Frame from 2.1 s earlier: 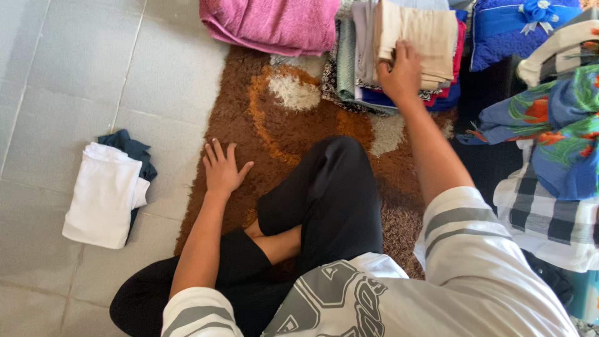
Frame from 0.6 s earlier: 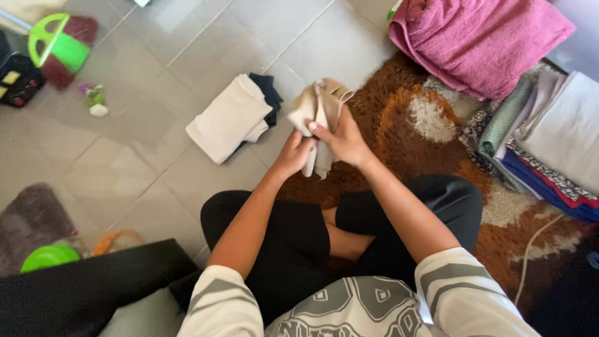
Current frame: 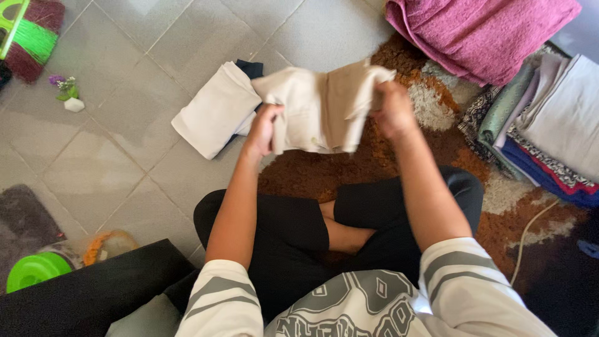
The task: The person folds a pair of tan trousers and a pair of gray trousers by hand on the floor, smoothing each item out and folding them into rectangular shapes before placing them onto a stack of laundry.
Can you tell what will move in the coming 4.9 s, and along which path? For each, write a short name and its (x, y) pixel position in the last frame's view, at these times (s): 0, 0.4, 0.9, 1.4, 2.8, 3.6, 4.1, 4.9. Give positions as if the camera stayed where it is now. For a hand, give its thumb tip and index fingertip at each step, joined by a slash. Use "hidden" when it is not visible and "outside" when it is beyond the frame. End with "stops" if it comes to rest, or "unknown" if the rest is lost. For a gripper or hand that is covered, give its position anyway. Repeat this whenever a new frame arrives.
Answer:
tan trousers: (323, 109) (352, 118) (364, 110) (357, 117) (362, 112) (359, 118) (352, 119) (306, 126)
left hand: (281, 110)/(283, 106) (298, 117)/(298, 109) (307, 125)/(294, 117) (307, 117)/(298, 115) (309, 123)/(303, 120) (304, 128)/(291, 121) (274, 98)/(284, 106) (203, 125)/(199, 123)
right hand: (380, 83)/(369, 82) (415, 87)/(414, 92) (415, 89)/(432, 83) (401, 98)/(398, 92) (419, 93)/(419, 89) (434, 89)/(432, 77) (274, 121)/(271, 111) (379, 108)/(378, 88)

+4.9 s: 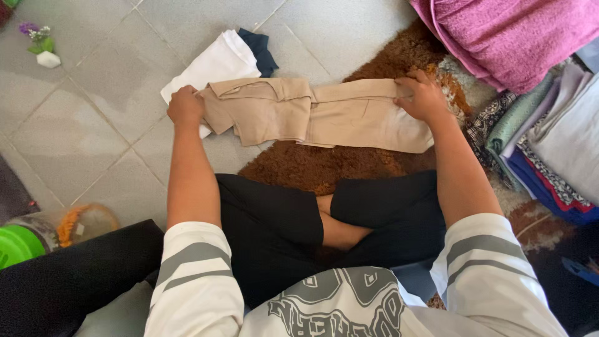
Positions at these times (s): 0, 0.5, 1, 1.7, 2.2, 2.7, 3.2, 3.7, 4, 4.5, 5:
tan trousers: (316, 112) (318, 112) (319, 96) (321, 98) (344, 115) (335, 132) (323, 132) (320, 139) (329, 134) (335, 144) (330, 140)
left hand: (204, 99)/(200, 95) (240, 91)/(242, 81) (225, 72)/(203, 61) (218, 77)/(206, 69) (210, 97)/(207, 90) (217, 118)/(207, 109) (209, 127)/(190, 118) (258, 180)/(252, 154) (278, 169)/(279, 160) (273, 179)/(278, 173) (273, 178)/(278, 169)
right hand: (396, 103)/(398, 81) (416, 71)/(414, 67) (420, 64)/(434, 60) (427, 72)/(433, 72) (496, 76)/(503, 77) (472, 92)/(480, 91) (437, 101)/(465, 84) (347, 177)/(340, 152) (366, 155)/(364, 151) (401, 139)/(408, 133) (451, 148)/(454, 126)

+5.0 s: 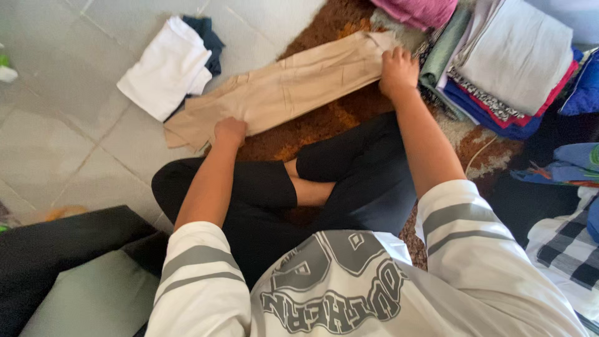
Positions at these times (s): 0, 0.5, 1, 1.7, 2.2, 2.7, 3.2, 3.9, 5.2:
tan trousers: (283, 91) (287, 84) (287, 79) (284, 84) (288, 80) (284, 77) (286, 78) (293, 78) (293, 82)
left hand: (237, 139)/(241, 132) (234, 138)/(230, 130) (238, 135)/(231, 124) (226, 71)/(222, 60) (232, 68)/(222, 53) (239, 78)/(233, 62) (238, 79)/(226, 45) (226, 63)/(222, 54) (232, 87)/(233, 72)
right hand: (390, 76)/(388, 56) (397, 76)/(397, 70) (395, 92)/(384, 80) (354, 30)/(354, 18) (357, 17)/(360, 14) (344, 43)/(346, 28) (352, 51)/(353, 42) (396, 20)/(391, 20) (390, 23)/(389, 21)

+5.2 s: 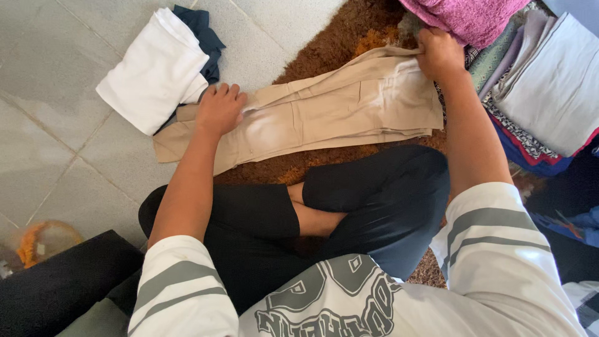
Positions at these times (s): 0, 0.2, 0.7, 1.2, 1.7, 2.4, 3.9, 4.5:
left hand: (238, 115)/(240, 99) (239, 113)/(236, 95) (239, 113)/(239, 99) (248, 101)/(248, 91) (255, 94)/(251, 89) (252, 85)/(247, 81) (244, 76)/(237, 81) (243, 90)/(234, 83)
right hand: (423, 53)/(423, 49) (432, 56)/(429, 48) (431, 66)/(423, 51) (404, 59)/(404, 56) (411, 46)/(410, 42) (415, 54)/(410, 40) (418, 37)/(422, 38) (415, 49)/(419, 46)

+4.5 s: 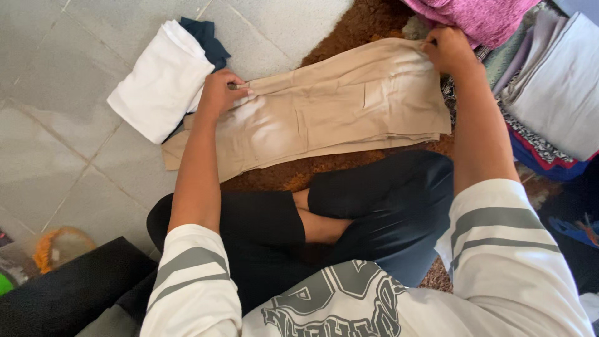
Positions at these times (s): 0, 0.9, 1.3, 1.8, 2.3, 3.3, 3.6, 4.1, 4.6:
tan trousers: (314, 109) (308, 130) (309, 126) (307, 122) (307, 127) (308, 122) (310, 125) (306, 124) (295, 128)
left hand: (250, 93)/(240, 87) (242, 119)/(246, 116) (244, 119)/(245, 115) (243, 116)/(241, 112) (250, 120)/(240, 107) (398, 150)/(408, 135) (393, 154)/(406, 136) (393, 146)/(397, 133) (391, 148)/(388, 136)
right hand: (425, 48)/(428, 44) (444, 76)/(437, 75) (429, 84)/(434, 83) (427, 90)/(434, 82) (425, 83)/(442, 69) (436, 78)/(445, 71) (435, 79)/(443, 70) (435, 75)/(442, 64) (418, 54)/(426, 52)

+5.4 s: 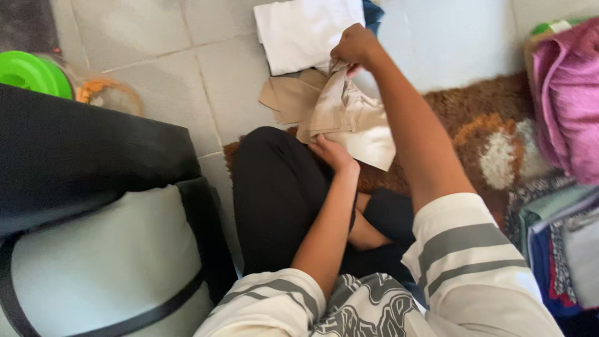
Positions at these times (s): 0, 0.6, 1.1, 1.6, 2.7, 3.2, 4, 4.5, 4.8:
tan trousers: (339, 117) (327, 115) (337, 116) (335, 117) (376, 133) (502, 132) (469, 138) (448, 130) (435, 141)
left hand: (321, 132)/(319, 128) (306, 137)/(306, 139) (325, 129)/(302, 141) (287, 115)/(294, 126) (420, 202)/(410, 166) (474, 119)/(475, 119) (412, 165)/(421, 162) (400, 162)/(389, 164) (386, 178)/(371, 169)
right hand: (334, 53)/(343, 57) (313, 43)/(324, 54) (387, 109)/(392, 99) (393, 132)/(407, 128) (439, 138)/(443, 137) (558, 123)/(566, 116) (450, 189)/(456, 183) (428, 182)/(427, 186) (422, 201)/(432, 203)

